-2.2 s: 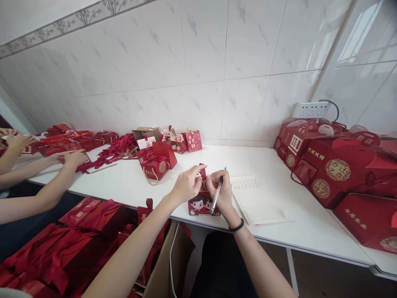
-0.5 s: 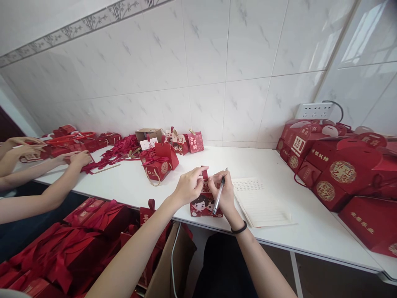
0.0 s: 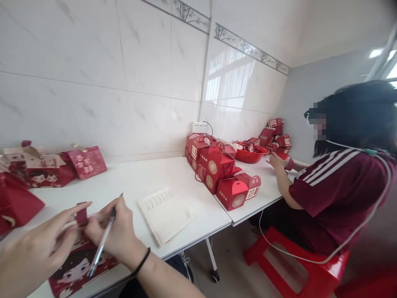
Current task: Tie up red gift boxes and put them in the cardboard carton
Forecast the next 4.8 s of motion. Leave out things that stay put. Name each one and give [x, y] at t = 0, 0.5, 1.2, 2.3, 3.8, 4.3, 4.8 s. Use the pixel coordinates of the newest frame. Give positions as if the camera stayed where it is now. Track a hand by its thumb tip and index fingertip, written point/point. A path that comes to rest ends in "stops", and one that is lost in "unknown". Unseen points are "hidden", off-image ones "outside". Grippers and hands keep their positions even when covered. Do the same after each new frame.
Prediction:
red gift box with cartoon couple: [79, 261] [77, 262] [77, 268] [82, 271] hidden hidden hidden
clear pen with black grip: [104, 238] [103, 238] [109, 238] [112, 239] outside outside outside
right hand: [91, 223]/[107, 214] [87, 224]/[105, 216] [92, 223]/[104, 223] [92, 227]/[109, 223] unknown

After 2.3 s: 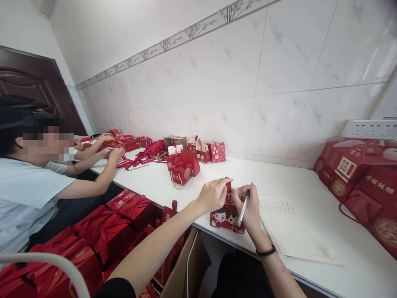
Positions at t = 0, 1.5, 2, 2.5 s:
red gift box with cartoon couple: [227, 212] [162, 291] outside outside
clear pen with black grip: [244, 206] [224, 264] [223, 235] [226, 239]
left hand: [225, 189]/[233, 182] [146, 243]/[148, 242] outside outside
right hand: [234, 190]/[242, 194] [181, 233]/[195, 235] [210, 224]/[219, 220] [214, 227]/[220, 226]

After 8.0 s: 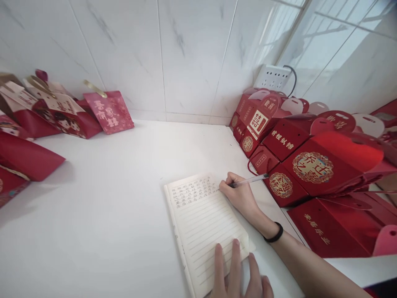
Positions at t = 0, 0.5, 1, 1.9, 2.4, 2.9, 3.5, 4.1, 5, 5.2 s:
plain red gift box with clear window: [32, 159] [32, 159] [36, 158] [195, 192] [197, 194] [193, 198] [198, 196] stops
clear pen with black grip: [244, 182] [258, 177] [254, 176] [239, 197] [235, 197] [230, 204] [235, 204] [237, 205] [242, 204] [243, 203]
left hand: [255, 276]/[260, 272] [221, 221]/[220, 199] outside [205, 176]/[199, 181] [207, 164]/[208, 158] [210, 164]/[204, 168] [214, 160]/[210, 171] [205, 162]/[203, 172] [204, 161]/[202, 156] [201, 166]/[211, 157]
right hand: [222, 179]/[233, 187] [238, 163]/[234, 171] [234, 165]/[231, 173] [213, 161]/[218, 162] [210, 165]/[217, 167] [210, 168]/[216, 177] [210, 168]/[215, 176] [210, 171]/[213, 178] [214, 172]/[215, 176] [216, 174]/[214, 174]

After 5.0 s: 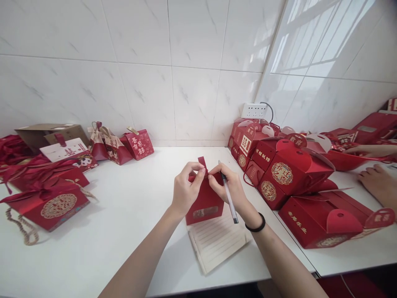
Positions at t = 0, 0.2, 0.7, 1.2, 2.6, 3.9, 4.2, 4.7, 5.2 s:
left hand: [204, 169]/[203, 167] [202, 172]/[208, 167] [203, 178]/[208, 166] stops

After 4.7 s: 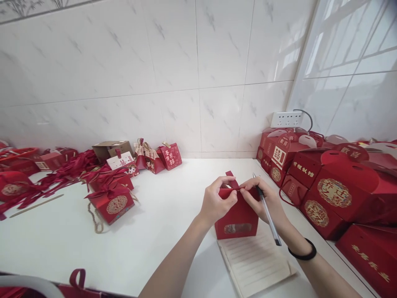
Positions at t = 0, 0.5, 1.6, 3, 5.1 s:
clear pen with black grip: [267, 211] [267, 211] [266, 208] hidden [192, 283]
left hand: [234, 191]/[236, 181] [234, 191]/[233, 179] [233, 194]/[226, 179] unknown

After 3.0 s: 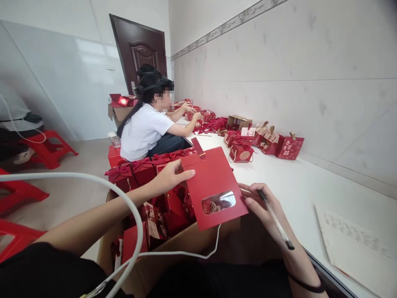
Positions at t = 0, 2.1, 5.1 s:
plain red gift box with clear window: [213, 188] [111, 208] hidden
clear pen with black grip: [275, 219] [273, 219] outside
left hand: [198, 171]/[198, 165] [81, 202]/[85, 202] [348, 198]/[344, 198]
right hand: [244, 196]/[250, 193] [260, 210]/[275, 209] [357, 210]/[364, 226]

